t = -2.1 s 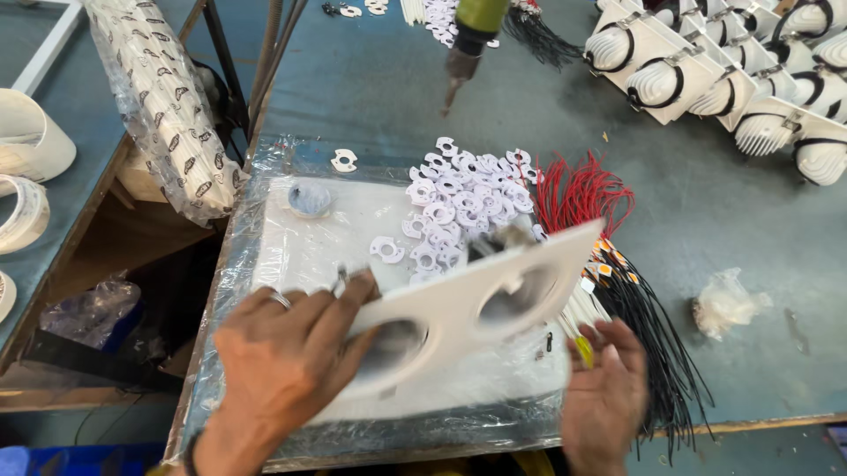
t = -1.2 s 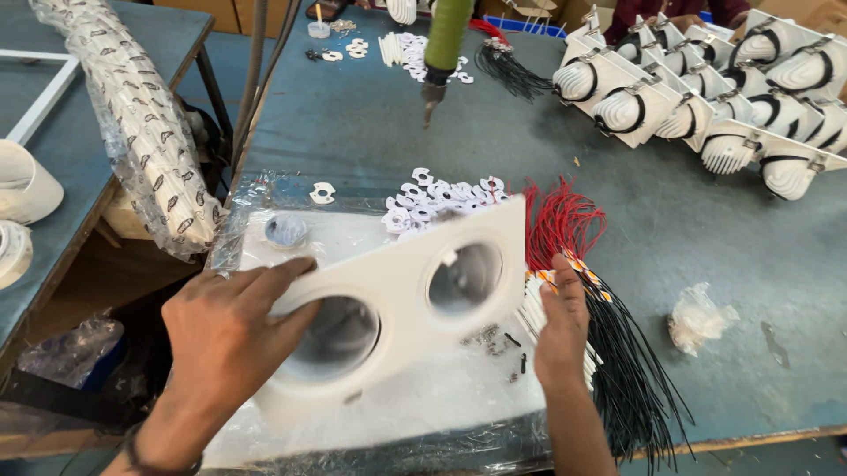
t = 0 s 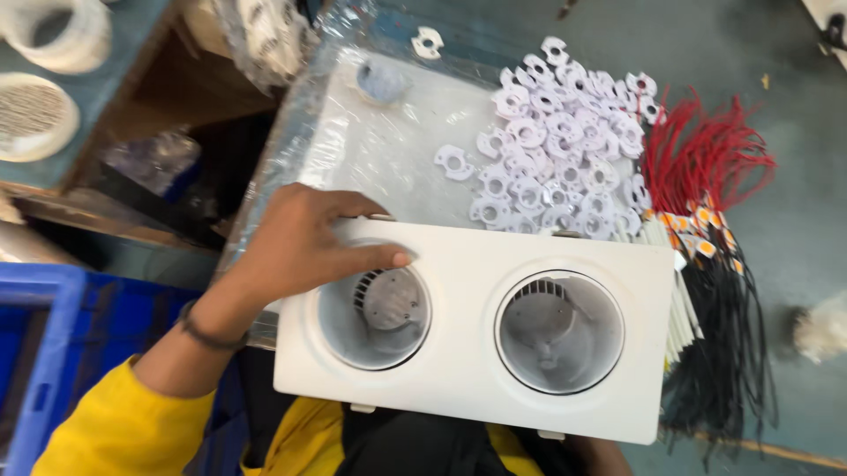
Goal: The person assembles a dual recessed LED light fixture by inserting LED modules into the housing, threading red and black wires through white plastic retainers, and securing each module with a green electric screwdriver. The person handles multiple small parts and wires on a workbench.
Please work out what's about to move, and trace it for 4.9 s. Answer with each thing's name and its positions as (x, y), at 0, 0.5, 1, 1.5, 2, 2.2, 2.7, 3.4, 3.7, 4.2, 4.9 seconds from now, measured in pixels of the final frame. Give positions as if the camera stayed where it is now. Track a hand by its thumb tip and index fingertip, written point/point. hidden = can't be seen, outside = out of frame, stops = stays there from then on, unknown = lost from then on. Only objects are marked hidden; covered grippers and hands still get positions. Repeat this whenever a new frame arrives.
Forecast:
white dual recessed light housing: (468, 331) (465, 267) (496, 249) (486, 260) (474, 268) (479, 265) (474, 266) (497, 258) (511, 252) (511, 241) (493, 234)
left hand: (404, 267)/(380, 224) (452, 417)/(471, 293) (429, 289)/(421, 247) (440, 294)/(429, 260) (426, 312)/(424, 267) (442, 304)/(433, 269) (426, 332)/(417, 280) (471, 314)/(481, 268) (501, 297)/(488, 291) (488, 256)/(478, 241) (477, 267)/(459, 224)
right hand: (520, 353)/(554, 306) (511, 327)/(552, 280) (557, 305)/(612, 226) (538, 312)/(589, 242) (529, 330)/(595, 249) (530, 319)/(583, 248) (528, 326)/(585, 257) (466, 345)/(458, 295) (430, 326)/(434, 254) (432, 326)/(457, 266) (412, 330)/(454, 264)

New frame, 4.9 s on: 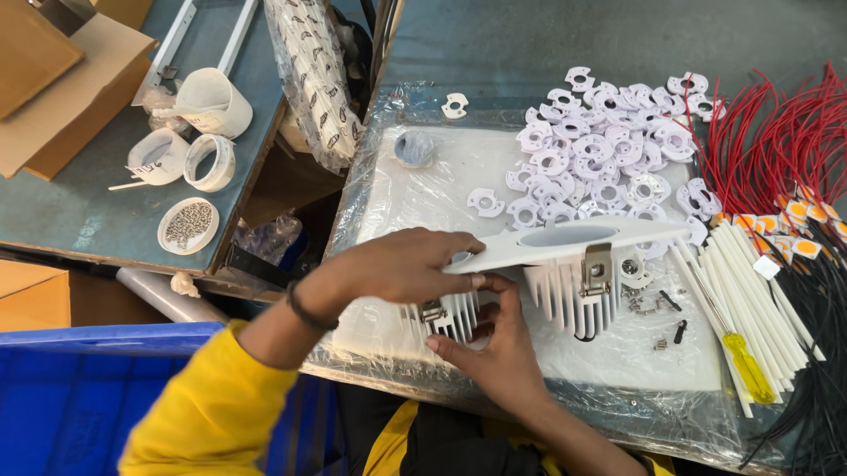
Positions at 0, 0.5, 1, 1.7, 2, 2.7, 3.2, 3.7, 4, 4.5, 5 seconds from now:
white dual recessed light housing: (500, 257) (501, 260) (498, 250) (484, 250) (486, 265) (495, 259) (491, 260) (485, 259) (486, 258) (480, 273) (480, 273)
yellow-handled screwdriver: (742, 360) (742, 360) (742, 360) (772, 363) (817, 382) (590, 376) (544, 362) (790, 371) (777, 363) (778, 398) (778, 398)
left hand: (474, 285)/(471, 251) (473, 283)/(475, 254) (481, 282)/(476, 237) (503, 267)/(490, 219) (508, 292)/(492, 231) (506, 297)/(498, 224) (502, 300)/(496, 228) (499, 293)/(493, 228) (454, 272)/(454, 218) (364, 310)/(380, 285) (327, 323)/(340, 288)
right hand: (434, 345)/(480, 287) (434, 343)/(476, 286) (443, 344)/(479, 280) (749, 358)/(763, 332) (798, 366)/(806, 334) (589, 407)/(552, 358) (559, 402)/(517, 342) (789, 388)/(770, 361) (755, 364)/(774, 334) (690, 343)/(707, 320) (682, 376)/(676, 361)

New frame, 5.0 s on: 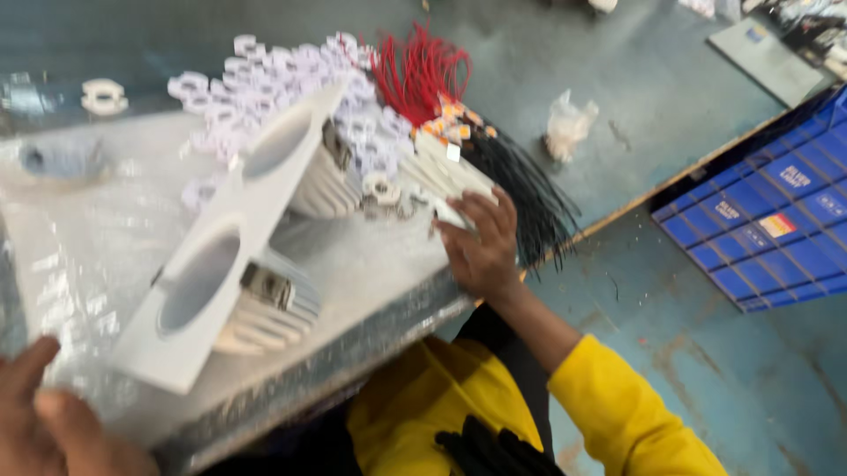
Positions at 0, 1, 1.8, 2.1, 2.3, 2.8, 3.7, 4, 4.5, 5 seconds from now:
LED chip with red and black wires: hidden hidden hidden hidden (481, 109) (490, 332) (448, 329) (429, 328) (428, 309) (434, 307)
white plastic retainer: hidden hidden hidden hidden hidden hidden (436, 193) (438, 286) (424, 299) (434, 302)
left hand: (41, 398)/(34, 351) (90, 382)/outside (85, 392)/outside (85, 406)/outside outside (467, 349)/(473, 317) (421, 383)/(400, 378) (434, 335)/(432, 338) (410, 307)/(394, 307) (420, 322)/(414, 313)
right hand: (444, 234)/(435, 225) (452, 234)/(445, 230) (482, 128)/(489, 127) (491, 126)/(499, 125) (504, 119)/(510, 127) (520, 328)/(516, 329) (437, 193)/(434, 186) (447, 301)/(445, 257) (436, 329)/(429, 277) (448, 309)/(440, 279)

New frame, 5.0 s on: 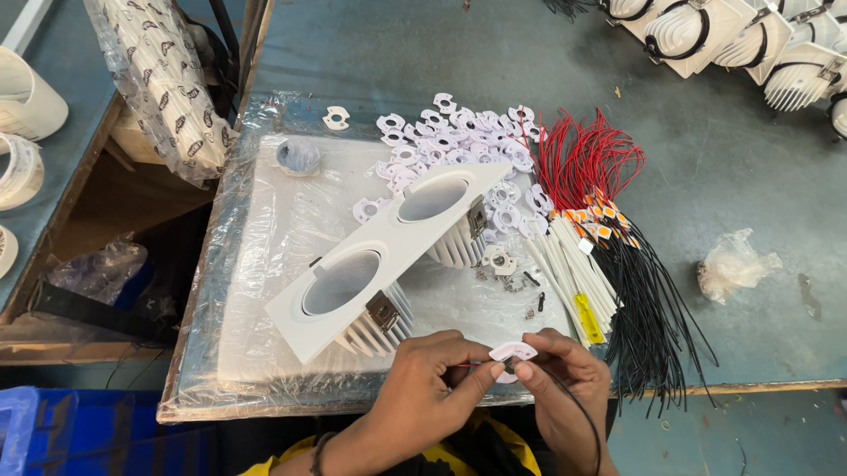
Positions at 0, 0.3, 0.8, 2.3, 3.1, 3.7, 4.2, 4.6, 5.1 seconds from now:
LED chip with red and black wires: (511, 364) (509, 367) hidden (246, 126) (250, 124) (263, 131) (295, 138) stops
white plastic retainer: (512, 358) (510, 360) hidden (245, 124) (249, 123) (263, 131) (296, 139) stops
thin paste applicator stick: hidden hidden hidden (312, 148) (328, 138) (332, 133) (299, 118) (302, 124) (304, 126)
left hand: (496, 372)/(493, 361) (495, 372)/(489, 368) (42, 41)/(63, 57) (238, 127)/(246, 139) (240, 125)/(248, 139) (254, 131)/(258, 140) (283, 143)/(294, 150) (286, 143)/(298, 154) (291, 145)/(297, 156)
right hand: (522, 369)/(525, 340) (518, 368)/(526, 339) (481, 69)/(482, 53) (312, 144)/(321, 146) (333, 131)/(339, 129) (340, 126)/(343, 125) (313, 110)/(307, 103) (314, 121)/(306, 114) (322, 125)/(304, 118)

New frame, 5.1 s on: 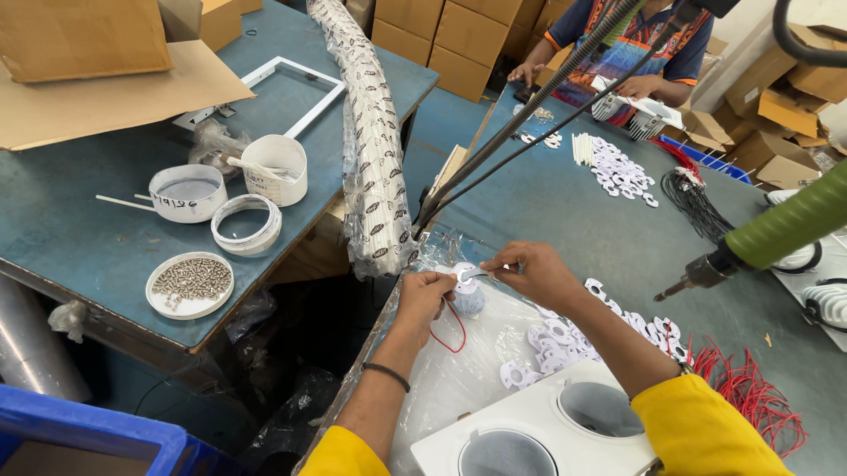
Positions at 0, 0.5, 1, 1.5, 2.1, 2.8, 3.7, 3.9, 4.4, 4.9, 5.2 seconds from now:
white dual recessed light housing: (553, 436) (553, 436) (553, 436) (553, 436) (517, 420) outside outside stops
LED chip with red and black wires: (464, 278) (462, 276) (444, 258) (442, 254) (386, 349) (434, 445) outside outside outside outside outside
white plastic retainer: (464, 278) (462, 276) (444, 258) (442, 254) (387, 346) (434, 445) outside outside outside outside outside
left hand: (455, 278)/(456, 289) (454, 277)/(455, 289) (436, 261)/(438, 270) (432, 256)/(433, 264) (372, 359)/(383, 358) (420, 451)/(436, 442) outside outside outside outside outside
right hand: (494, 277)/(482, 266) (495, 266)/(485, 260) (495, 281)/(491, 278) (492, 316)/(478, 289) (595, 380)/(596, 375) outside outside outside outside outside outside

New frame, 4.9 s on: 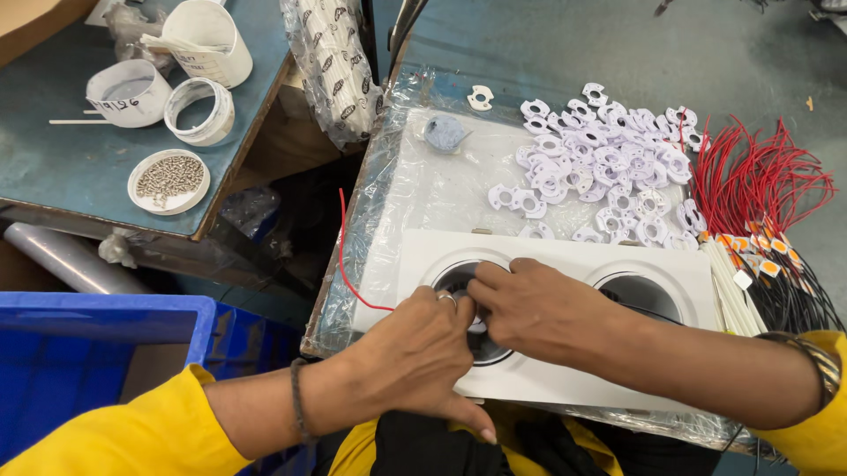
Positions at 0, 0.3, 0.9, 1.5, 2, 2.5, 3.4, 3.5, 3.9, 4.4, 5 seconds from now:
LED chip with red and black wires: (476, 320) (473, 315) (466, 306) (466, 303) (468, 303) (471, 310) (403, 313) (401, 313) (404, 314) (436, 293) (429, 302)
white plastic retainer: (478, 324) (476, 320) (472, 312) (469, 304) (472, 305) (472, 309) (406, 311) (405, 311) (406, 313) (438, 294) (431, 302)
left hand: (482, 443)/(413, 357) (491, 432)/(436, 344) (504, 418)/(466, 318) (501, 403)/(472, 320) (499, 395)/(475, 328) (465, 384)/(477, 329) (409, 315)/(412, 300) (410, 319)/(409, 301) (416, 330)/(408, 302) (470, 386)/(431, 318) (459, 390)/(425, 319)
right hand: (512, 331)/(521, 322) (515, 330)/(523, 320) (502, 329)/(505, 316) (745, 333)/(734, 304) (741, 312)/(738, 292) (748, 301)/(740, 289) (642, 331)/(627, 288) (691, 301)/(674, 274) (695, 287)/(701, 289) (726, 259)/(735, 253) (447, 297)/(446, 290)

